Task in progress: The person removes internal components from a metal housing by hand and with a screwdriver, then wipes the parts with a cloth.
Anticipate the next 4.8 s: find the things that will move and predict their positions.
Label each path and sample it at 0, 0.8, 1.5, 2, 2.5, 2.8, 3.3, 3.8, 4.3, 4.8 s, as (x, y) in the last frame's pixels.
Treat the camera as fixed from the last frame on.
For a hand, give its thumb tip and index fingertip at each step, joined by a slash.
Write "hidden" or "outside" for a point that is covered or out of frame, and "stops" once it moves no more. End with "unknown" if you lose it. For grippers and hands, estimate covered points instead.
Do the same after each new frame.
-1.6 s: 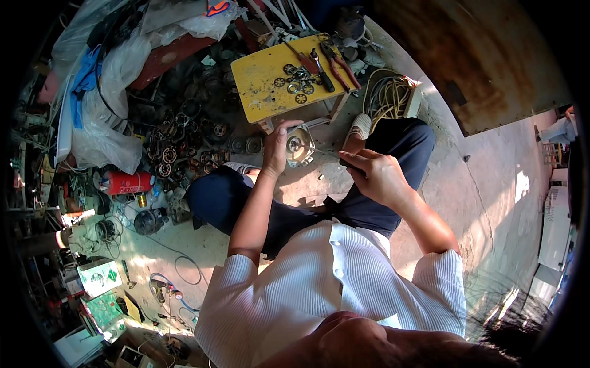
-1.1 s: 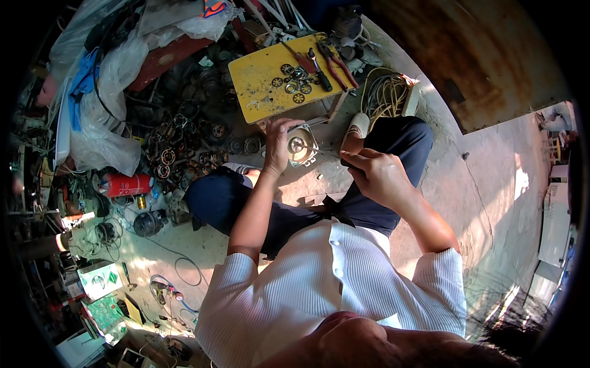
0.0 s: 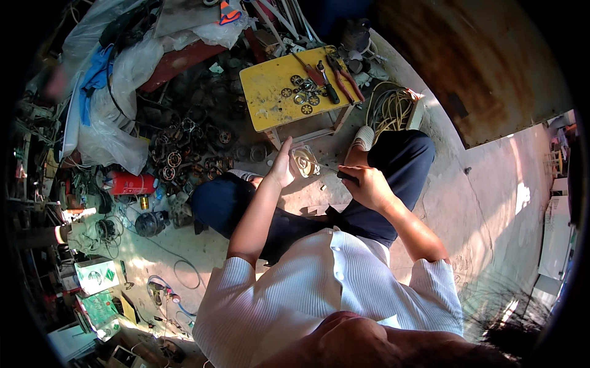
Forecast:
round metal housing: (303, 162) (314, 155) hidden hidden hidden hidden hidden hidden hidden hidden
long black-handled screwdriver: (339, 174) (342, 161) (341, 174) (344, 171) (354, 157) (391, 139) (417, 113) stops
left hand: (289, 138)/(305, 144) (320, 171)/(314, 143) (268, 159)/(268, 168) (308, 173)/(305, 172) (264, 104)/(260, 101) (264, 103)/(261, 100) (297, 84)/(291, 76) (298, 85)/(292, 77) (281, 100)/(277, 90) (294, 98)/(286, 85)
right hand: (346, 181)/(341, 168) (350, 168)/(348, 159) (345, 181)/(343, 172) (349, 180)/(348, 169) (361, 170)/(362, 155) (395, 151)/(399, 138) (415, 123)/(422, 115) stops

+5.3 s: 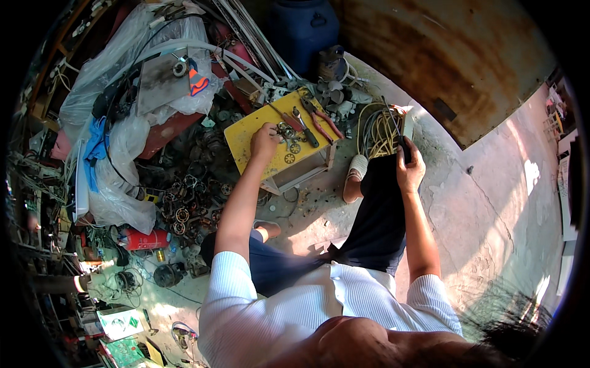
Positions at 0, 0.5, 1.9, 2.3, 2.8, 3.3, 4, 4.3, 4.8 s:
long black-handled screwdriver: (400, 137) (401, 139) (401, 138) (401, 138) (400, 137) (402, 137) (372, 151) (316, 185) (307, 174)
left hand: (281, 138)/(274, 130) (293, 161)/(284, 152) (299, 139)/(288, 133) (290, 150)/(272, 139) (273, 130)/(262, 126) (277, 131)/(267, 124) (231, 149)/(229, 146) (226, 160)/(223, 157) (230, 165)/(226, 161)
right hand: (400, 148)/(406, 138) (402, 148)/(407, 138) (402, 148)/(408, 138) (402, 148)/(408, 138) (401, 147)/(407, 137) (402, 147)/(408, 138) (376, 164)/(377, 150) (324, 196)/(319, 181) (317, 187)/(311, 172)

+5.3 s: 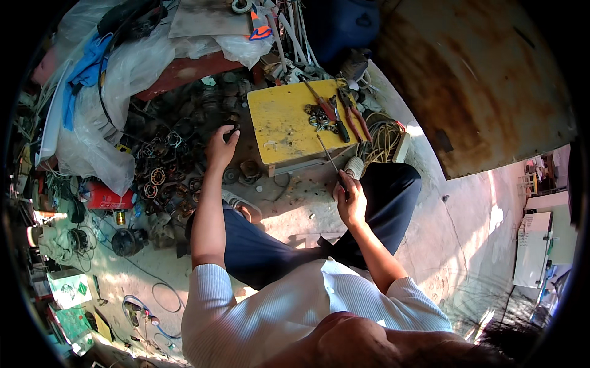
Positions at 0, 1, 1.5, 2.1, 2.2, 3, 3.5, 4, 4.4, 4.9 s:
long black-handled screwdriver: (337, 172) (335, 175) (328, 164) (319, 154) (325, 147) (314, 119) (317, 128) (348, 125) (430, 140) (419, 136)
blue cloth: (87, 72) (87, 72) (87, 72) (87, 72) (87, 72) (87, 72) (87, 72) (87, 72) (87, 72) (75, 63)
left hand: (237, 132)/(230, 126) (238, 135)/(230, 129) (241, 131)/(233, 124) (244, 126)/(237, 120) (244, 126)/(237, 120) (243, 125)/(239, 114) (262, 121)/(258, 109) (253, 127)/(248, 114) (115, 71)/(100, 63) (62, 71)/(55, 81)
right hand: (340, 188)/(340, 172) (335, 191)/(337, 176) (330, 181)/(330, 165) (328, 165)/(326, 150) (329, 162)/(327, 147) (321, 135)/(317, 125) (325, 137)/(323, 128) (357, 138)/(359, 124) (428, 146)/(431, 141) (418, 143)/(421, 138)

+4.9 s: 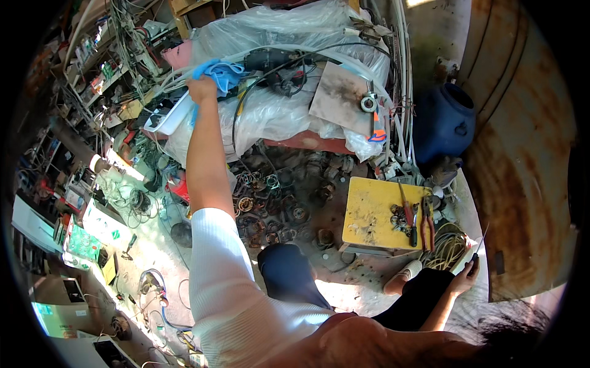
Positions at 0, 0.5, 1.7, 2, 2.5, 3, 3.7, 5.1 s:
blue cloth: (218, 76) (170, 108) (355, 187) (366, 184) (359, 215) (369, 180) (363, 189) (362, 199)
left hand: (204, 74)/(193, 78) (138, 113)/(136, 109) (351, 190)/(356, 171) (357, 188)/(366, 172) (347, 219)/(365, 208) (375, 191)/(391, 187) (373, 207)/(384, 196) (364, 222)/(379, 215)

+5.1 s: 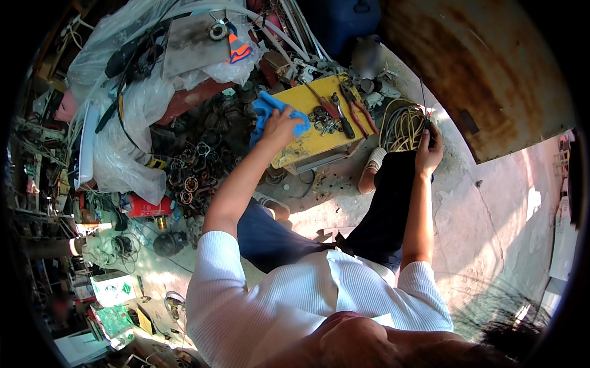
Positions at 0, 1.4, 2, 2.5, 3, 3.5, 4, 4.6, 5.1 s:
blue cloth: (277, 119) (259, 114) (278, 148) (281, 153) (284, 136) (291, 148) (300, 157) (306, 181) (310, 199)
left hand: (291, 139)/(303, 125) (256, 120)/(260, 92) (273, 161)/(270, 135) (280, 158)/(266, 136) (302, 146)/(288, 122) (318, 155)/(306, 138) (318, 169)/(320, 150) (318, 191)/(322, 175) (320, 206)/(327, 192)

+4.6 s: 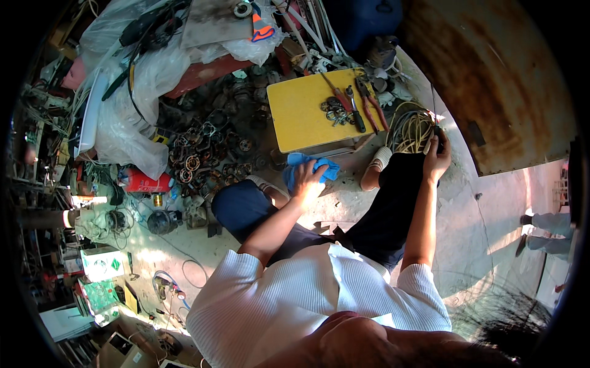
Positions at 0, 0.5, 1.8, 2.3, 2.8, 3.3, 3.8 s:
blue cloth: (311, 170) (312, 189) (327, 180) (318, 177) (315, 173) (232, 160) (222, 184)
left hand: (322, 182)/(328, 167) (321, 198)/(330, 184) (333, 187)/(333, 175) (327, 185)/(335, 179) (312, 177)/(321, 173) (236, 162)/(244, 154) (217, 190)/(213, 175)

